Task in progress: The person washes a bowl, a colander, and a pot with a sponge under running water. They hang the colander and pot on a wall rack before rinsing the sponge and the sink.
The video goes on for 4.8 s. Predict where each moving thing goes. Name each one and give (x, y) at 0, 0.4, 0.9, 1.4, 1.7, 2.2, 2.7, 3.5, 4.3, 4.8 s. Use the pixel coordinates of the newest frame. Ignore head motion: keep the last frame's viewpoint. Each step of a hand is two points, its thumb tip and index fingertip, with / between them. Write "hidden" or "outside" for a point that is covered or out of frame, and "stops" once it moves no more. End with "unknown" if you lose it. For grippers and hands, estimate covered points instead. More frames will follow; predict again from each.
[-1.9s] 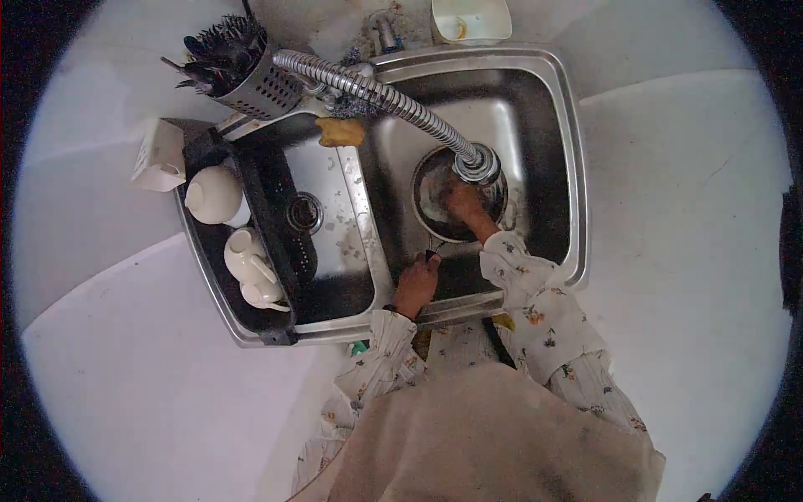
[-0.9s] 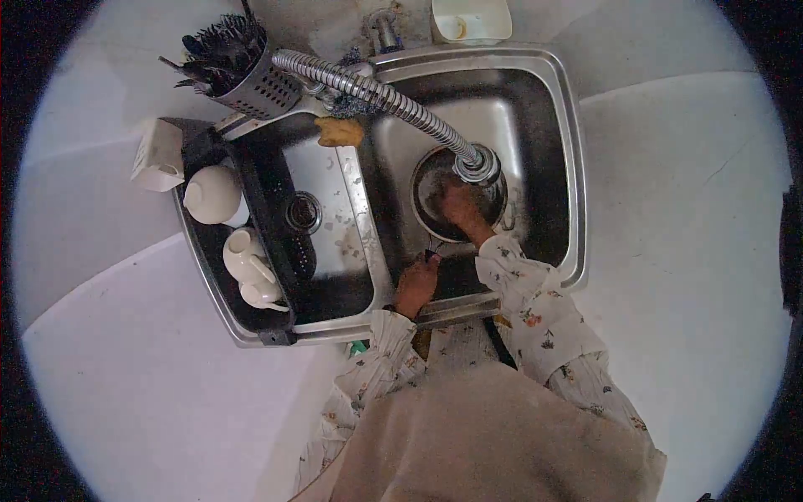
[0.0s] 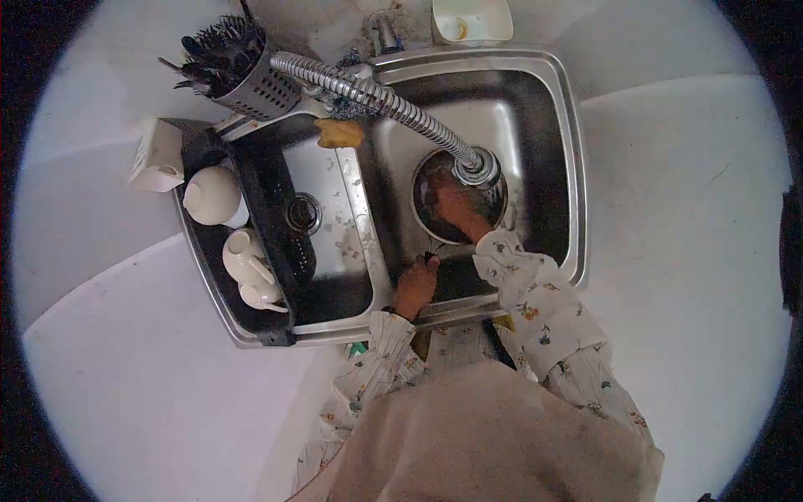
stained steel saucepan with black handle: (460, 197) (459, 198) (459, 196) (459, 196) (460, 197) (460, 195) (460, 196) (460, 197) (485, 222) (499, 238)
left hand: (434, 259)/(426, 263) (434, 265)/(431, 257) (432, 261)/(426, 258) (436, 260)/(429, 256) (436, 262)/(431, 256) (435, 262)/(427, 257) (437, 262)/(427, 258) (437, 261)/(428, 255) (463, 294)/(457, 296) (457, 302)/(452, 293)
right hand: (435, 194)/(437, 176) (435, 198)/(434, 182) (435, 197)/(436, 179) (434, 198)/(436, 182) (435, 201)/(432, 183) (440, 194)/(440, 173) (435, 193)/(441, 181) (427, 203)/(426, 196) (499, 252)/(498, 230) (479, 222)/(474, 207)

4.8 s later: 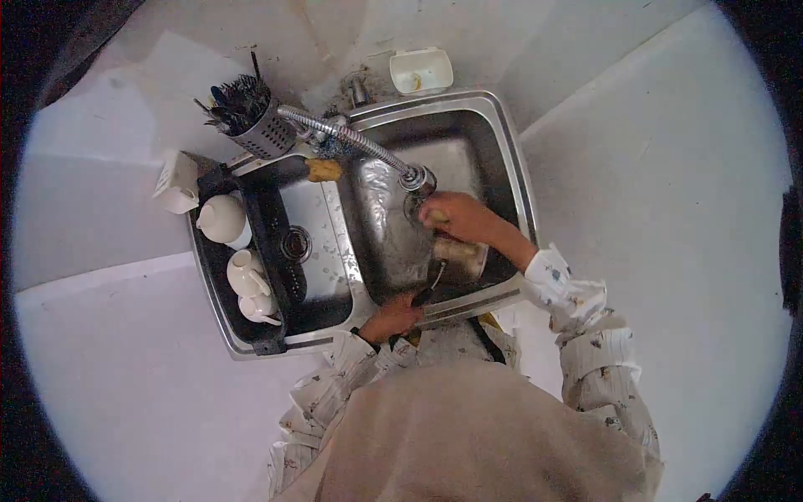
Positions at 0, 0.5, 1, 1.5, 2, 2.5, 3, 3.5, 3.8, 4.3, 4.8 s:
stained steel saucepan with black handle: (457, 248) (428, 213) (406, 209) (404, 223) (401, 221) (425, 219) (426, 229) (430, 206) (444, 215) (442, 232) (441, 263)
green scouring sponge: (437, 218) (436, 236) (436, 256) (435, 281) (441, 65) (415, 79) stops
left hand: (423, 306)/(420, 300) (407, 259)/(416, 267) (420, 282)/(423, 263) (429, 280)/(431, 261) (420, 282)/(421, 283) (421, 297)/(418, 296) (411, 311)/(411, 304) (404, 284)/(398, 271) (401, 301)/(390, 279) (423, 317)/(417, 316) (359, 282)/(380, 311)
right hand: (431, 230)/(428, 219) (411, 265)/(402, 246) (403, 326)/(388, 302) (448, 279)/(431, 261) (444, 63)/(453, 55) (422, 189)/(421, 170) (434, 178)/(427, 176) (477, 222)/(478, 214) (462, 238)/(478, 227) (468, 253)/(494, 228) (448, 272)/(464, 257)

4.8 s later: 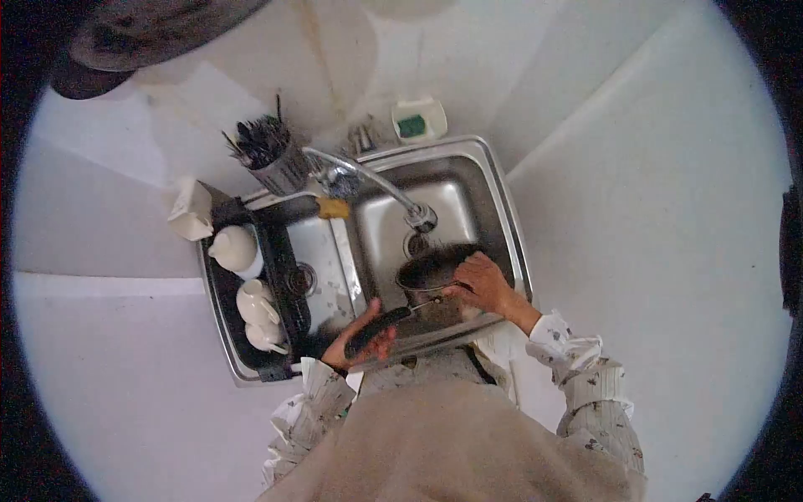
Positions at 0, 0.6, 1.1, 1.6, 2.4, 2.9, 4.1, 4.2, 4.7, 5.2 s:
stained steel saucepan with black handle: (442, 281) (459, 326) (543, 297) hidden hidden hidden hidden hidden hidden hidden
left hand: (372, 298)/(389, 325) (401, 291)/(424, 292) (413, 247)/(440, 225) unknown
right hand: (447, 290)/(460, 277) (487, 266)/(477, 270) (662, 197)/(602, 191) unknown

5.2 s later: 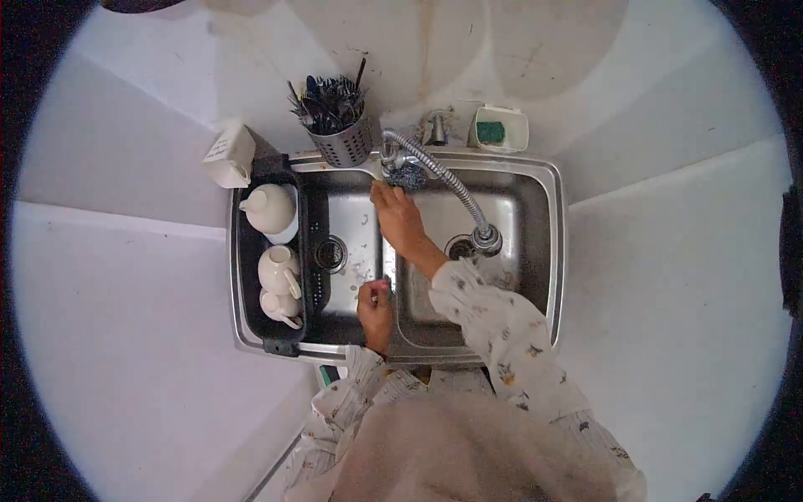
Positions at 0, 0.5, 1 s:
yellow sponge: (378, 190) (385, 262) (470, 314)
left hand: (385, 281)/(384, 281) (362, 288)/(363, 291) (366, 283)/(365, 283)
right hand: (380, 204)/(376, 188) (388, 270)/(382, 257) (472, 320)/(468, 309)

